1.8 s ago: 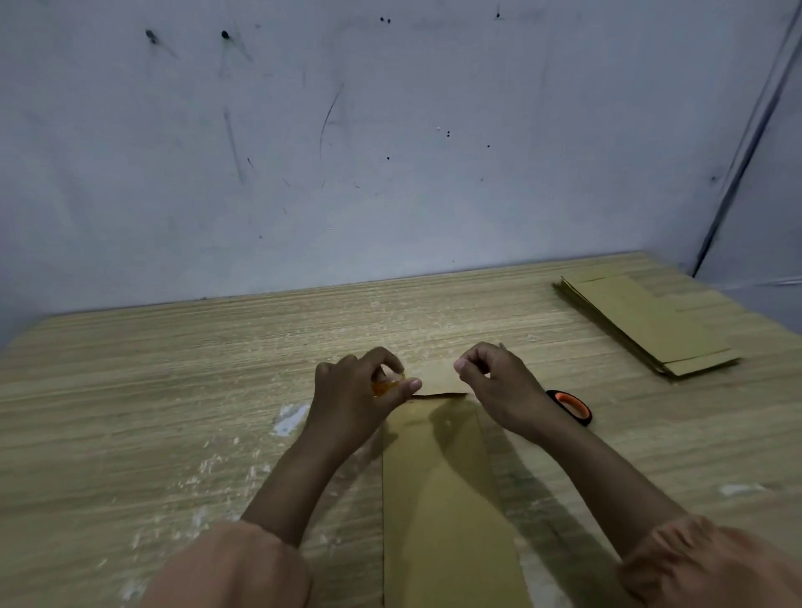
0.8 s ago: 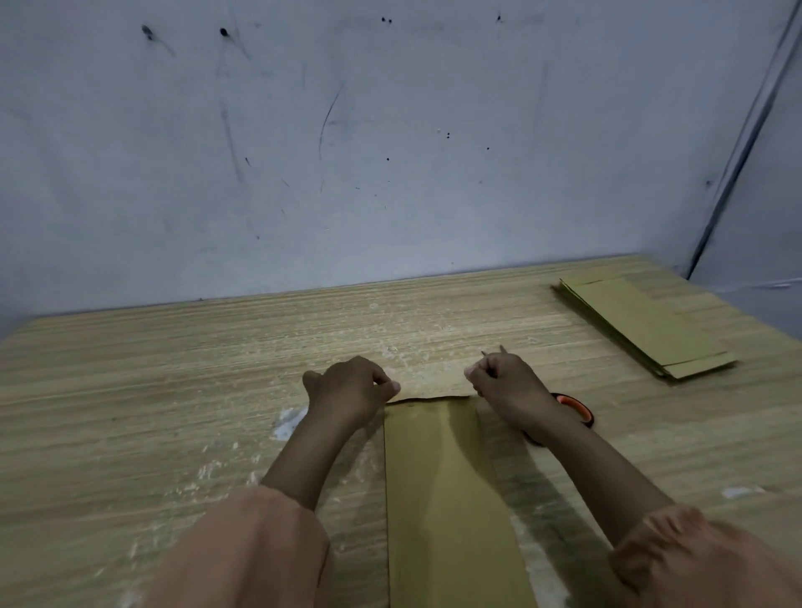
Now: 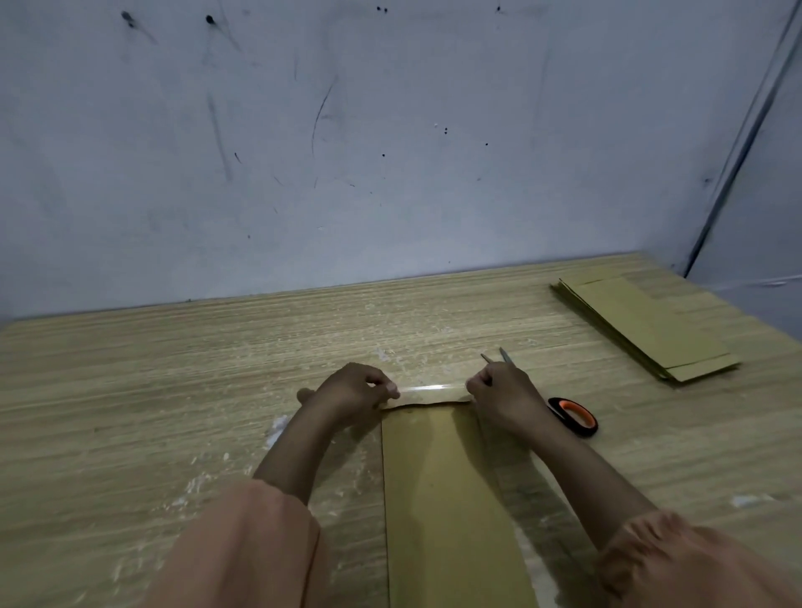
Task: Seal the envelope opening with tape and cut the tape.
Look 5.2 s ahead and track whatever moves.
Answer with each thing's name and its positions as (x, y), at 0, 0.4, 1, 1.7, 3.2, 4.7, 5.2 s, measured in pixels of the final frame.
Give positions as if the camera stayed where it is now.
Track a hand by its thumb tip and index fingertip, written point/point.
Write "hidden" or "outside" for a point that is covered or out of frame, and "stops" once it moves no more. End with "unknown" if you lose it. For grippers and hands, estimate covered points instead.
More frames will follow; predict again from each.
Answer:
left hand: (395, 384)/(397, 402) (396, 388)/(382, 401) (393, 391)/(379, 405) (389, 397)/(375, 403) (382, 397)/(371, 397) (380, 397)/(361, 422) (375, 405)/(343, 414)
right hand: (473, 385)/(480, 403) (468, 392)/(479, 406) (461, 395)/(477, 408) (465, 400)/(476, 407) (402, 401)/(413, 400) (378, 412)/(412, 406) (382, 411)/(412, 405)

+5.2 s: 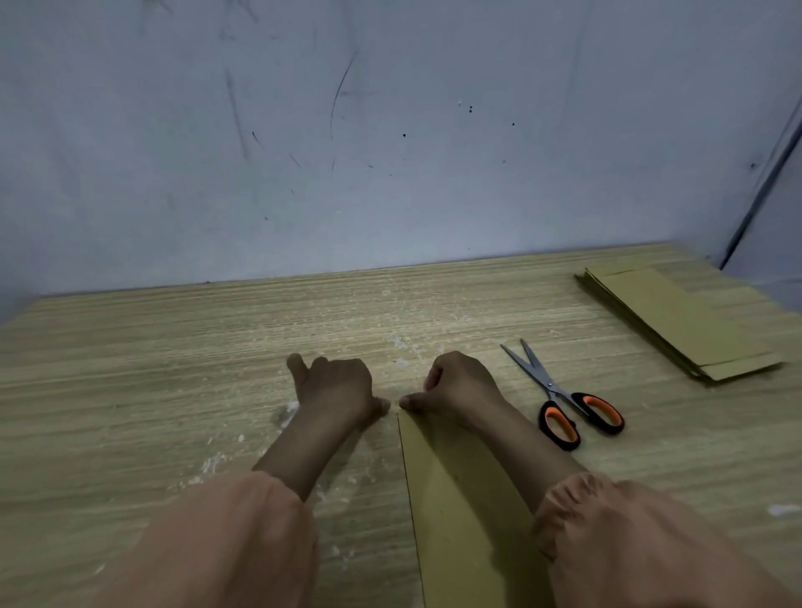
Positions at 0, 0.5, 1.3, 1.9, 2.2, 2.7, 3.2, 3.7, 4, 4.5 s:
brown paper envelope: (471, 504) (462, 503) (494, 504) (517, 537) outside stops
small roll of clear tape: hidden hidden hidden hidden hidden (363, 396) hidden hidden hidden (334, 399)
scissors with black and orange handles: (559, 392) (559, 392) (559, 392) (559, 392) (549, 389) (519, 400) (468, 459) (436, 456) stops
left hand: (390, 392)/(358, 400) (368, 398)/(359, 398) (372, 397)/(360, 412) (375, 397)/(360, 415) (372, 399)/(360, 424) (378, 394)/(374, 419) (370, 394)/(369, 415) (368, 394)/(364, 416) (367, 394)/(363, 419) (345, 390)/(339, 409)
right hand: (397, 399)/(427, 394) (397, 395)/(422, 402) (395, 398)/(415, 387) (410, 386)/(416, 385) (540, 387)/(555, 374) (516, 403)/(536, 404) (454, 432)/(453, 496) (427, 415)/(418, 482) (421, 421)/(418, 484) (417, 415)/(423, 481)

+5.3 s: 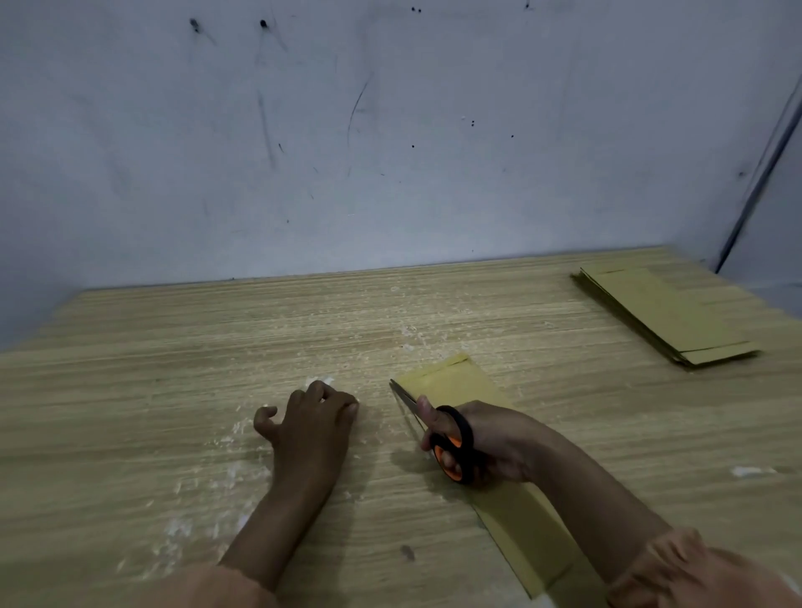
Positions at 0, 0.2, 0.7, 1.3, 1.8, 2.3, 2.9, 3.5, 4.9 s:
brown paper envelope: (501, 489) (501, 489) (501, 489) (501, 489) (501, 489) (501, 489) (514, 459) (491, 450) (474, 438)
scissors with black and orange handles: (435, 427) (435, 429) (434, 428) (434, 429) (434, 424) (456, 416) (547, 388) (568, 393) (571, 423)
left hand: (346, 394)/(358, 396) (357, 398)/(361, 398) (353, 415)/(360, 422) (345, 422)/(351, 389) (363, 381)/(375, 375) (387, 372)/(403, 373) (418, 385)/(407, 373) (410, 382)/(417, 365) (426, 377)/(422, 366)
right hand: (409, 396)/(418, 450) (410, 398)/(417, 451) (405, 396)/(420, 446) (404, 401)/(419, 451) (413, 382)/(418, 451) (435, 395)/(446, 447) (553, 415)/(578, 393) (585, 425)/(596, 395) (469, 353)/(476, 364)

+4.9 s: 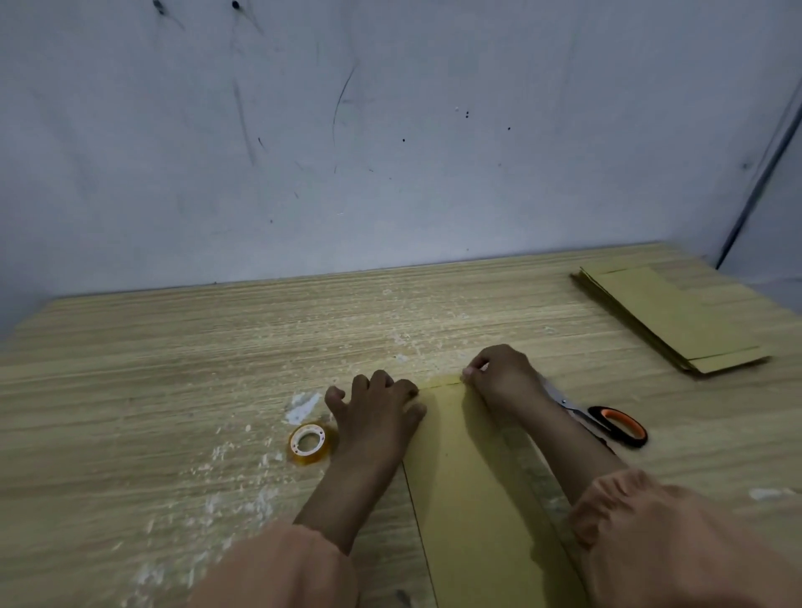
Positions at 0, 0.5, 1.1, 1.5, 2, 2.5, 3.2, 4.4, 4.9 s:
brown paper envelope: (476, 489) (467, 473) (488, 474) (506, 474) (527, 477) (567, 468) (603, 355) (657, 313) (652, 312)
stack of brown envelopes: (668, 318) (668, 318) (668, 318) (668, 318) (668, 318) (668, 318) (668, 318) (644, 330) (639, 328)
left hand: (421, 392)/(417, 378) (388, 360)/(388, 363) (405, 353)/(394, 332) (411, 340)/(406, 329) (443, 348)/(444, 346) (469, 350)/(480, 354) (542, 319)/(530, 308) (633, 296)/(604, 295) (631, 297)/(626, 295)
right hand: (466, 364)/(473, 374) (458, 354)/(461, 345) (488, 340)/(493, 333) (498, 352)/(490, 352) (524, 349)/(519, 341) (545, 358)/(544, 350) (611, 315)/(612, 305) (663, 295)/(663, 308) (650, 292)/(662, 311)

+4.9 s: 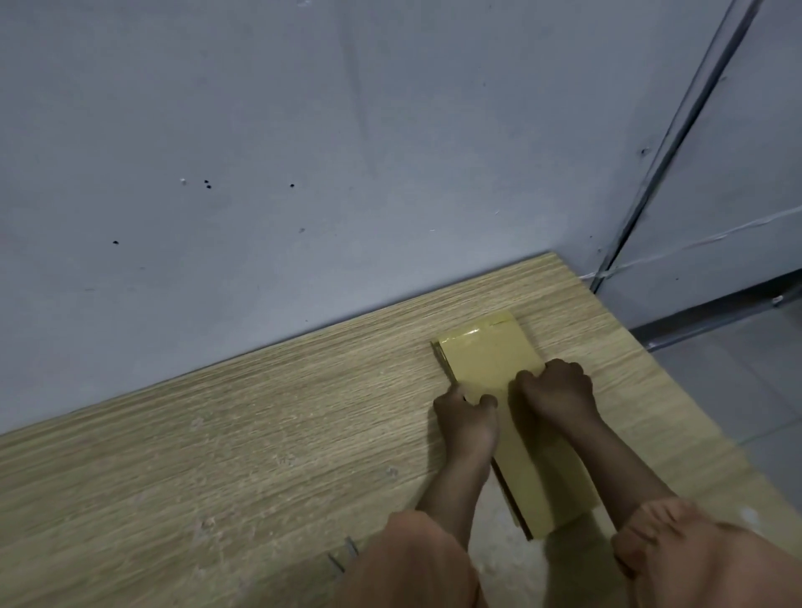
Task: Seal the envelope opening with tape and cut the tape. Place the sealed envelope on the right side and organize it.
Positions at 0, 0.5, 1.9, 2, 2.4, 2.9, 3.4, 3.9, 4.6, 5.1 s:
brown paper envelope: (514, 422) (523, 425) (483, 384) (485, 394) (478, 384) (471, 366) stops
small roll of clear tape: outside outside outside outside outside outside outside outside outside (258, 432)
scissors with black and orange handles: (350, 562) (350, 562) (350, 562) (350, 562) (350, 562) (350, 562) (350, 562) outside outside (296, 436)
stack of brown envelopes: (504, 429) (515, 431) (477, 391) (480, 399) (472, 390) (465, 372) stops
left hand: (491, 401)/(489, 388) (475, 401)/(473, 384) (447, 381)/(446, 373) (447, 388)/(449, 379) (449, 385)/(441, 375) (448, 364)/(442, 367) (351, 492)/(349, 462) outside outside (265, 442)/(249, 415)
right hand: (519, 371)/(535, 384) (519, 367)/(525, 369) (505, 352)/(499, 338) (500, 359)/(498, 343) (487, 352)/(493, 354) (483, 342)/(489, 354) (439, 497)/(439, 472) outside outside/(324, 589) (316, 444)/(350, 433)

